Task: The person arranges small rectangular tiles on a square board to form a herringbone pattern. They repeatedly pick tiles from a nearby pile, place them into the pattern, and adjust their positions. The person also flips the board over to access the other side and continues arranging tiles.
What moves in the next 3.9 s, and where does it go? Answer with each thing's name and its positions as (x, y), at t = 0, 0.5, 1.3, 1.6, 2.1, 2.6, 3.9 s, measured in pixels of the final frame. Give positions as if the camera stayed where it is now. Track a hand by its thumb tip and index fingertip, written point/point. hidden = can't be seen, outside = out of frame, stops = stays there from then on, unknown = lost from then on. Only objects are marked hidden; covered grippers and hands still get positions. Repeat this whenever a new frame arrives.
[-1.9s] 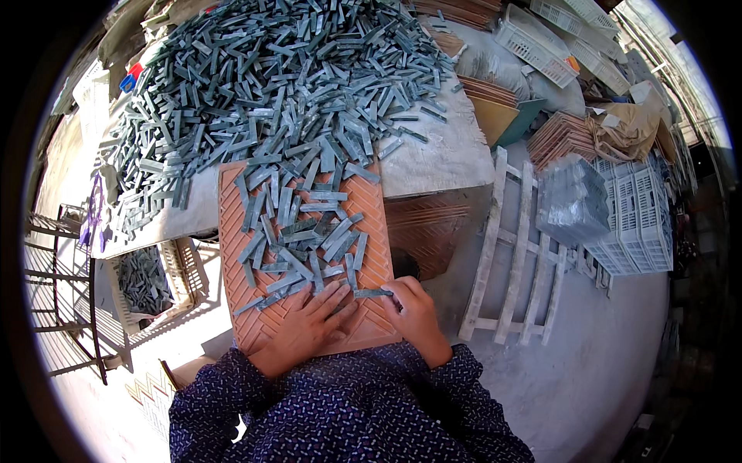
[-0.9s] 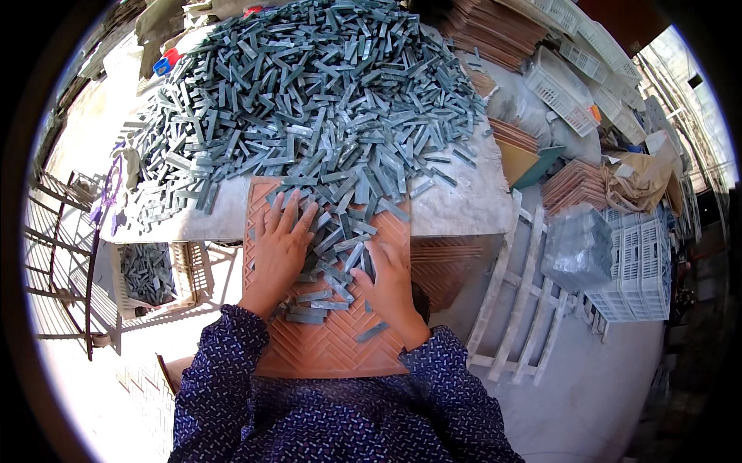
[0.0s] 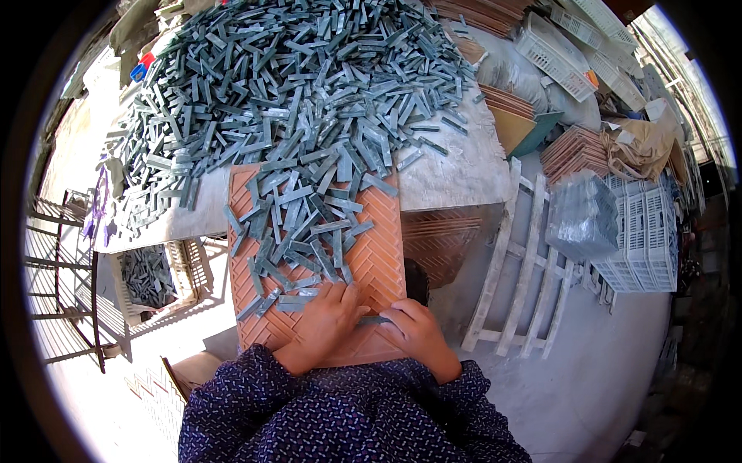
grey-green rectangular tile: (373, 321) (390, 321) (383, 315) (383, 315) (392, 320) (388, 326) hidden
grey-green rectangular tile: (347, 275) (344, 302) (356, 321) (360, 339) (345, 323) (354, 326) hidden
left hand: (356, 309)/(358, 290) (334, 316)/(337, 305) (337, 336)/(346, 331) (345, 346)/(347, 332) (336, 337)/(334, 325) (348, 342)/(344, 328) (353, 336)/(358, 319)
right hand: (384, 326)/(385, 314) (398, 330)/(402, 319) (384, 330)/(390, 307) (368, 346)/(366, 328) (397, 331)/(401, 321) (397, 337)/(401, 325) (373, 312)/(375, 300)

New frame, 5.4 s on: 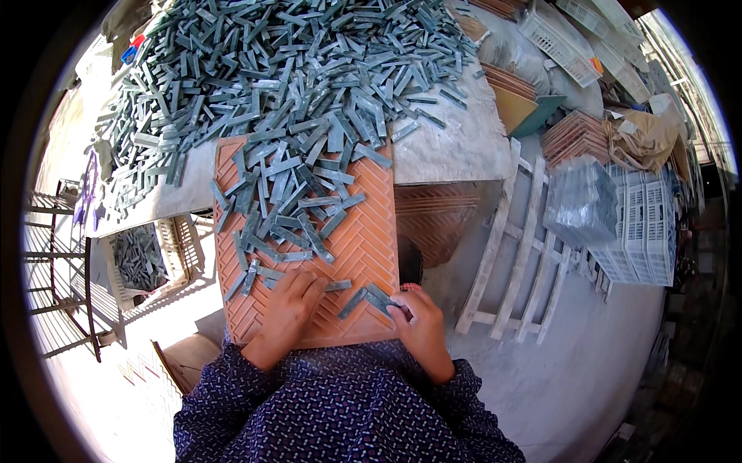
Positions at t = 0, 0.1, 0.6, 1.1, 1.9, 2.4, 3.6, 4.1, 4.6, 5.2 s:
grey-green rectangular tile: (336, 286) (341, 285) (346, 288) (351, 295) stops
grey-green rectangular tile: (315, 238) (315, 238) (315, 238) (315, 238) (326, 240) (382, 278) (375, 282) stops
grey-green rectangular tile: hidden hidden hidden (332, 224) (332, 224) (342, 231) (354, 278) hidden hidden (350, 284)
grey-green rectangular tile: hidden hidden hidden hidden hidden (340, 236) (340, 236) (342, 243) (381, 269) (378, 270)
left hand: (317, 299)/(324, 281) (320, 300)/(327, 281) (325, 305)/(326, 292) (336, 313)/(338, 297) (335, 311)/(337, 296) (337, 267)/(338, 250) (347, 293)/(347, 276) (354, 287)/(366, 258) (350, 286)/(362, 261) (336, 270)/(339, 257)
right hand: (391, 309)/(395, 298) (389, 306)/(392, 295) (385, 303)/(388, 287) (361, 282)/(356, 273) (347, 263)/(346, 245) (400, 287)/(397, 277) (376, 273)/(375, 262) (366, 236)/(357, 224) (392, 280)/(395, 267) (393, 280)/(388, 268)

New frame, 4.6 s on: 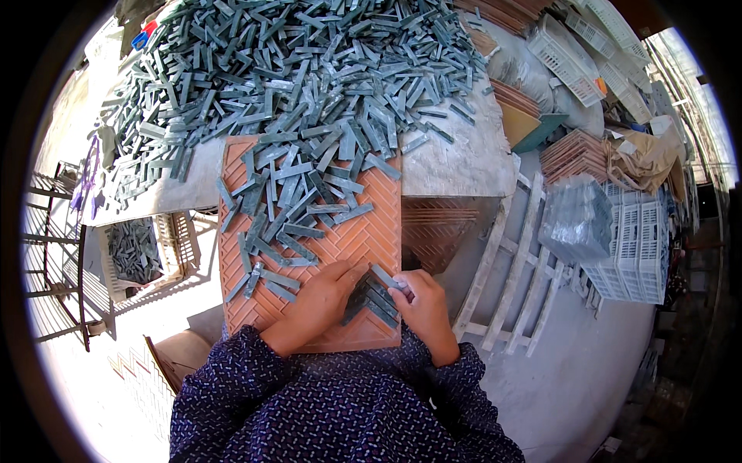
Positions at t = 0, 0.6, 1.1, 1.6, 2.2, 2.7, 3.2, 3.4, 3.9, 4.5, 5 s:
grey-green rectangular tile: (354, 213) (354, 213) (354, 211) (347, 243) (339, 265) (343, 273) (352, 276) stops
grey-green rectangular tile: hidden hidden hidden (327, 205) (327, 205) (327, 205) (327, 205) (327, 205) (327, 205) (338, 211) (382, 265)
left hand: (351, 293)/(365, 269) (339, 276)/(342, 263) (337, 229)/(339, 210) (331, 259)/(330, 242) (320, 281)/(324, 264) (331, 294)/(331, 276) (336, 296)/(340, 278) (337, 298)/(341, 276) (340, 287)/(350, 267) (342, 274)/(344, 266) (340, 275)/(343, 269)
right hand: (393, 288)/(397, 275) (394, 288)/(390, 277) (393, 282)/(388, 275) (368, 240)/(364, 226) (393, 290)/(389, 278) (392, 291)/(393, 279) (380, 289)/(380, 278) (371, 279)/(369, 266) (391, 257)/(393, 248) (353, 218)/(351, 202) (395, 271)/(393, 261)

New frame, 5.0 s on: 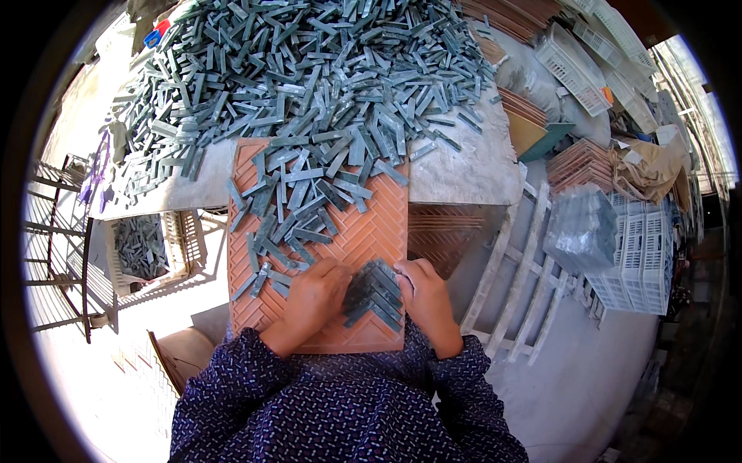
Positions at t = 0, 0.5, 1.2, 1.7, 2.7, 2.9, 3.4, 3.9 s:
grey-green rectangular tile: hidden hidden (390, 244) (388, 260) (384, 255) (384, 254) (387, 259) (389, 258)
left hand: (347, 278)/(349, 273) (322, 201)/(334, 184) (334, 267)/(333, 257) (342, 269)/(341, 261) (349, 283)/(352, 272) (358, 292)/(360, 280) (348, 284)/(348, 267) (353, 279)/(355, 262)
right hand: (401, 277)/(398, 267) (398, 242)/(400, 235) (405, 250)/(403, 243) (403, 269)/(403, 261) (385, 269)/(372, 252) (390, 275)/(381, 261) (398, 259)/(399, 250) (380, 218)/(385, 202)

